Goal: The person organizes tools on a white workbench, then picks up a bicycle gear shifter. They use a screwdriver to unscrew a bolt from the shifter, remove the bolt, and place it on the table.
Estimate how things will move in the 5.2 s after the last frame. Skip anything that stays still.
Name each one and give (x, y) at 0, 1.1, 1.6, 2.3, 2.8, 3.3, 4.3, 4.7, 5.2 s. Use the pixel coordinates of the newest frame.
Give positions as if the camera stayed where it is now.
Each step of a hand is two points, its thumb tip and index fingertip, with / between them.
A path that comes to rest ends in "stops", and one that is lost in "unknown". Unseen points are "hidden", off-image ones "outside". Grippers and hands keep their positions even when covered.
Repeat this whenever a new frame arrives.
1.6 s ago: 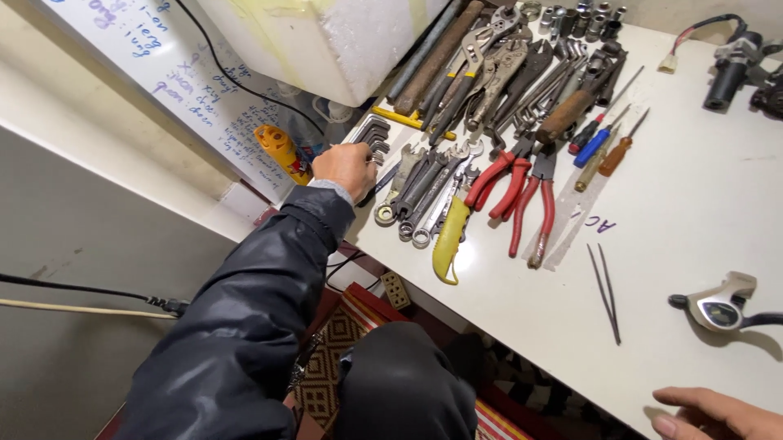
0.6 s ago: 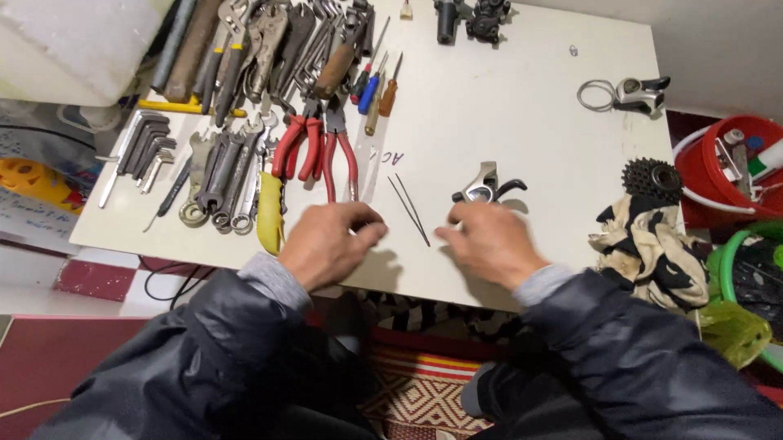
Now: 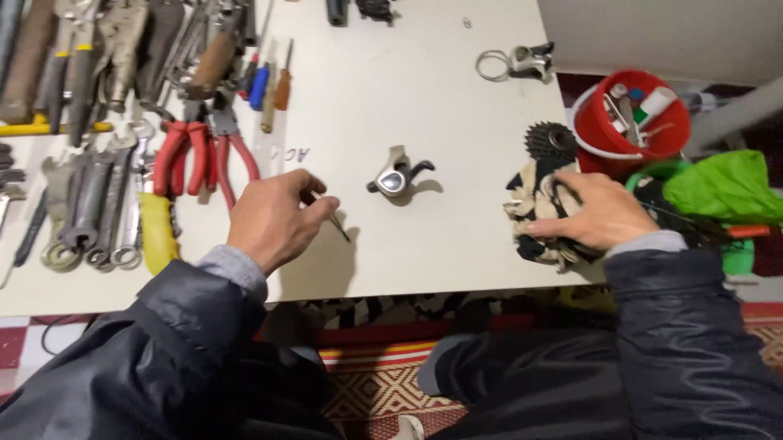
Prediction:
silver and black gear shifter: (394, 180) (475, 200) (458, 208) stops
dark metal tweezers: (335, 222) (335, 222) (311, 204) (237, 143) (124, 96) (148, 93) (272, 108) (273, 86) (304, 91)
black and cream rag: (553, 218) (569, 194) (516, 186) (354, 161) (330, 156) (264, 162) (445, 117) (356, 141) (411, 124)
left hand: (333, 199)/(319, 196) (470, 211)/(478, 189) (375, 242)/(346, 252) (260, 172)/(256, 188) (172, 139)/(176, 156) (190, 131)/(191, 153) (296, 155)/(288, 173) (302, 139)/(298, 156) (331, 150)/(323, 169)
right hand: (526, 227)/(556, 171) (579, 210)/(587, 180) unknown

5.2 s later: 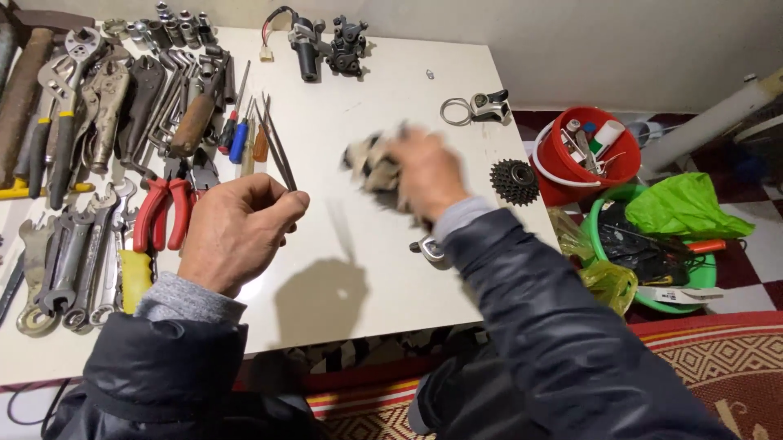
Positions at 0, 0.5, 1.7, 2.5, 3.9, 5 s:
silver and black gear shifter: (432, 249) (432, 249) (444, 228) (434, 214) (435, 223) (431, 231)
dark metal tweezers: (278, 149) (367, 200) (359, 217) (321, 216) stops
black and cream rag: (379, 171) (505, 215) (496, 195) stops
small black barrel adjuster bolt: (415, 247) (415, 247) (417, 223) (415, 191) (459, 223) (458, 229)
left hand: (305, 200)/(298, 218) (373, 237)/(361, 256) (342, 246)/(342, 252) (437, 238)/(435, 208) (433, 240)/(432, 209) (428, 248)/(427, 220)
right hand: (401, 162)/(385, 157) (517, 218)/(521, 189) (469, 238)/(461, 224) (456, 235)/(438, 239) (452, 224)/(460, 215) (458, 231)/(455, 223)

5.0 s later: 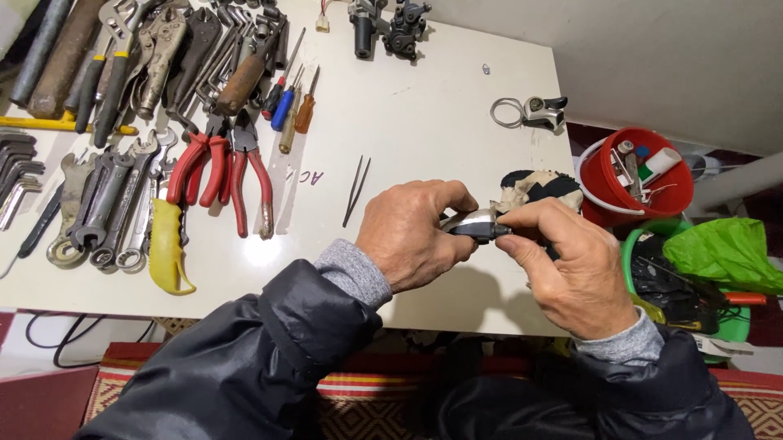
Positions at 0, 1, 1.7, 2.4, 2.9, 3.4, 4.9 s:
silver and black gear shifter: (472, 225) (470, 228) (467, 232) (466, 230) (463, 229) (463, 230) (452, 239)
small black barrel adjuster bolt: (502, 229) (498, 232) (495, 236) (491, 236) (490, 233) (489, 238) (481, 247)
left hand: (463, 243)/(467, 214) (461, 244)/(464, 217) (460, 245)/(464, 222) (460, 245)/(464, 220) (452, 242)/(461, 218) (451, 244)/(462, 221) (447, 251)/(453, 225)
right hand: (501, 231)/(499, 221) (498, 233)/(499, 226) (497, 236)/(492, 234) (495, 230)/(491, 245) (491, 240)/(493, 224) (494, 240)/(492, 232) (492, 248)/(491, 257)

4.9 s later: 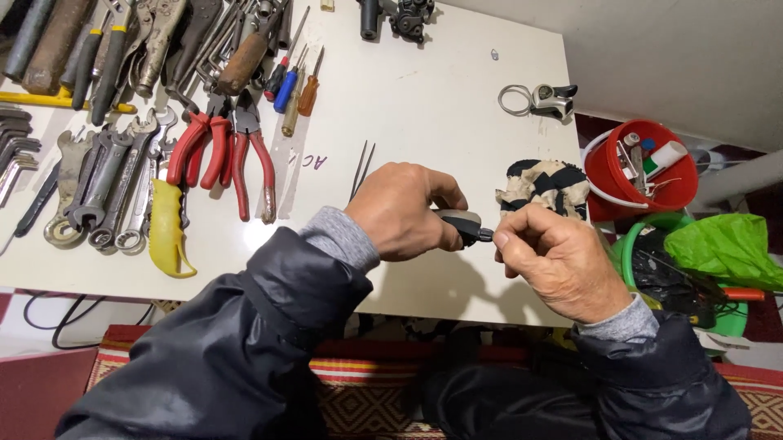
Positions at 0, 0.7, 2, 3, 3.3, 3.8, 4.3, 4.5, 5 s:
silver and black gear shifter: (458, 226) (427, 265) (433, 232) (433, 231) (437, 221) (443, 220) (429, 212) (426, 212) (419, 211)
small black barrel adjuster bolt: (487, 235) (467, 266) (467, 243) (467, 246) (467, 241) (473, 234) (478, 213) (482, 193) (487, 172)
left hand: (452, 237)/(459, 212) (453, 221)/(440, 249) (452, 214)/(430, 214) (456, 207)/(435, 202) (458, 201)/(442, 179) (456, 201)/(444, 188) (439, 197)/(425, 183) (438, 197)/(424, 184) (431, 198)/(416, 184)
right hand: (498, 235)/(497, 245) (479, 266)/(475, 271) (472, 249)/(471, 250) (472, 252)/(472, 250) (471, 247)/(475, 248) (469, 241)/(458, 242) (474, 224)/(469, 229) (476, 204)/(474, 214) (490, 183)/(490, 188)

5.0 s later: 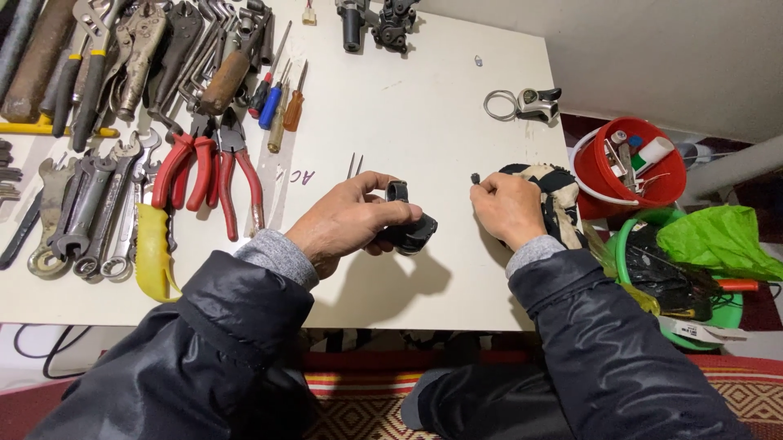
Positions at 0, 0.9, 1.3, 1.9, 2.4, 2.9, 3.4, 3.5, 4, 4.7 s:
silver and black gear shifter: (407, 226) (412, 198) (435, 198) (436, 216) (417, 174) (413, 166) (408, 165) (407, 165) (388, 161) (392, 168)
black and cream rag: (551, 202) (551, 202) (551, 202) (551, 202) (534, 214) (537, 219) (529, 220) (547, 207) stops
left hand: (418, 214)/(404, 199) (418, 208)/(402, 173) (436, 204)/(420, 175) (420, 202)/(447, 217) (394, 165)/(427, 176) (391, 160)/(419, 172) (393, 164)/(415, 162) (393, 166)/(413, 160) (376, 170)/(394, 146) (379, 181)/(400, 153)
right hand: (480, 191)/(480, 196) (482, 162)/(471, 167) (463, 215)/(459, 178) (460, 224)/(455, 190) (531, 237)/(547, 206) (524, 227)/(554, 197) (505, 201)/(515, 177) (481, 189)/(495, 174) (472, 169)/(466, 169) (470, 184)/(465, 177)

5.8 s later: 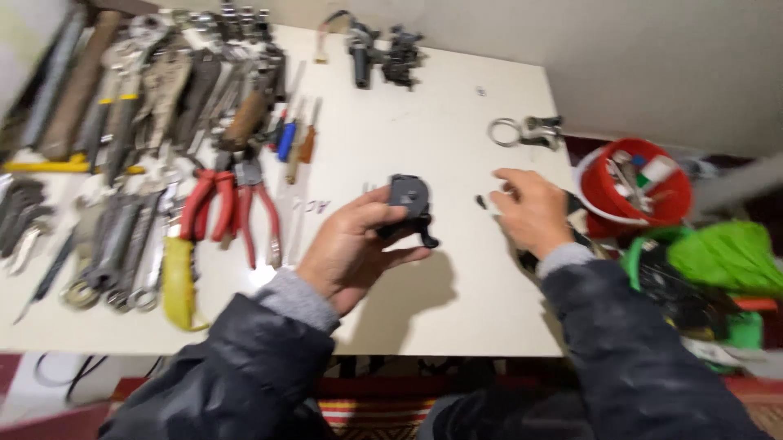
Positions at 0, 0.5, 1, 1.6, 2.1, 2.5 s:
silver and black gear shifter: (409, 202) (404, 187) (382, 175) (367, 143) (366, 139) (360, 141)
left hand: (404, 215)/(414, 190) (397, 198)/(391, 178) (371, 184)/(384, 157) (346, 148)/(362, 132) (345, 144)/(362, 129) (344, 150)/(352, 133)
right hand: (494, 196)/(494, 174) (456, 228)/(452, 189) (302, 164)/(308, 156) (286, 140)/(294, 136) (266, 149)/(257, 117) (250, 148)/(225, 119)

